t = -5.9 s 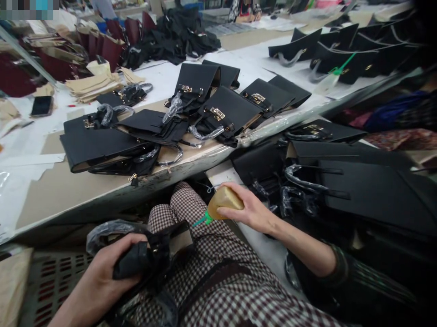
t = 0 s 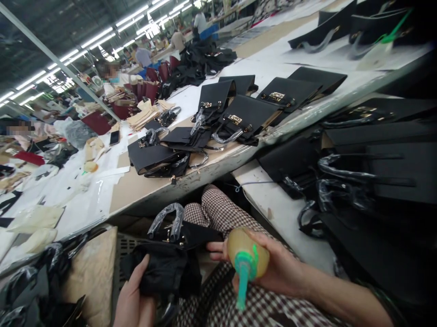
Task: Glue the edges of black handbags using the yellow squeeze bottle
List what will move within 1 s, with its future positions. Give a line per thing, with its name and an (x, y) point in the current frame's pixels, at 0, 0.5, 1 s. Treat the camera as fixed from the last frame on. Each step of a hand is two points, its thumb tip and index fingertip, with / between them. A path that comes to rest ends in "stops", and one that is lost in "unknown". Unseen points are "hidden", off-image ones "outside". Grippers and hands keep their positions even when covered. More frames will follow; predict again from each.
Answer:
yellow squeeze bottle with green nozzle: (247, 254) (231, 226) (235, 217)
black handbag with wrapped handles: (171, 256) (190, 249) (193, 241)
left hand: (150, 256)/(150, 246) (180, 258)/(157, 235) (178, 227)/(183, 222)
right hand: (246, 229)/(226, 246) (234, 210)/(223, 214) (236, 201)/(218, 215)

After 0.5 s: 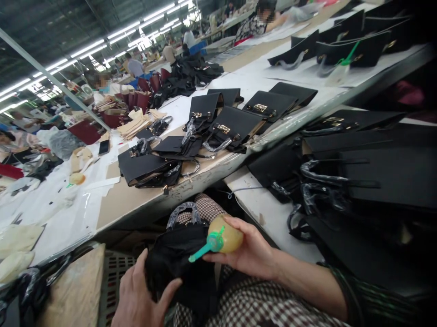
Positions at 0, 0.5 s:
yellow squeeze bottle with green nozzle: (224, 236) (227, 226)
black handbag with wrapped handles: (183, 263) (186, 254)
left hand: (173, 274)/(149, 250) (171, 239)/(177, 234)
right hand: (226, 219)/(216, 224) (228, 210)/(211, 225)

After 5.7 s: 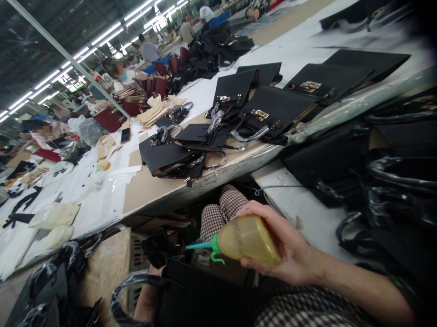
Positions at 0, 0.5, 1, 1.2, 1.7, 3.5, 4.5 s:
yellow squeeze bottle with green nozzle: (244, 240) (253, 236) (267, 208) (266, 200) (263, 202) (283, 209) (276, 225)
black handbag with wrapped handles: hidden hidden (208, 260) (209, 255) (210, 260) (216, 269) (211, 271)
right hand: (243, 265)/(240, 215) (248, 254)/(243, 212) (264, 219)/(262, 191) (261, 214)/(259, 187) (255, 215)/(253, 188) (278, 210)/(274, 199) (270, 241)/(267, 207)

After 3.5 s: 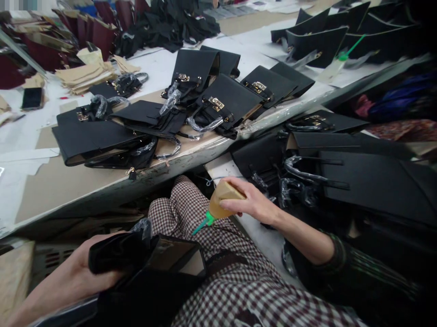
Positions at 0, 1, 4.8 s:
yellow squeeze bottle with green nozzle: (224, 202) (214, 222) (187, 131)
black handbag with wrapped handles: (147, 282) (145, 280) (155, 262)
left hand: (131, 260)/(135, 249) (143, 240)/(144, 227) unknown
right hand: (219, 203)/(218, 191) (208, 237)/(209, 202) (190, 207)/(189, 218)

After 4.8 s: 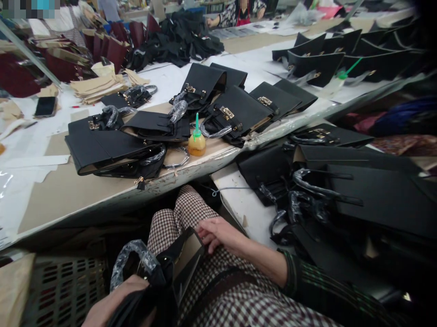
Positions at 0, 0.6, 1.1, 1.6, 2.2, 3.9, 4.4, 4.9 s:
yellow squeeze bottle with green nozzle: (197, 143) (196, 144) (222, 177) (224, 206) (219, 212) (224, 226) (224, 225) (225, 233)
black handbag with wrapped handles: (164, 282) (164, 279) (164, 276) (174, 275) (178, 280) hidden (181, 299) (182, 298)
right hand: (199, 220)/(198, 233) (193, 152)/(200, 136) (227, 180)/(215, 162) (221, 211)/(221, 192) (216, 220)/(211, 202) (219, 228)/(217, 214) (217, 226)/(217, 212) (218, 230)/(217, 221)

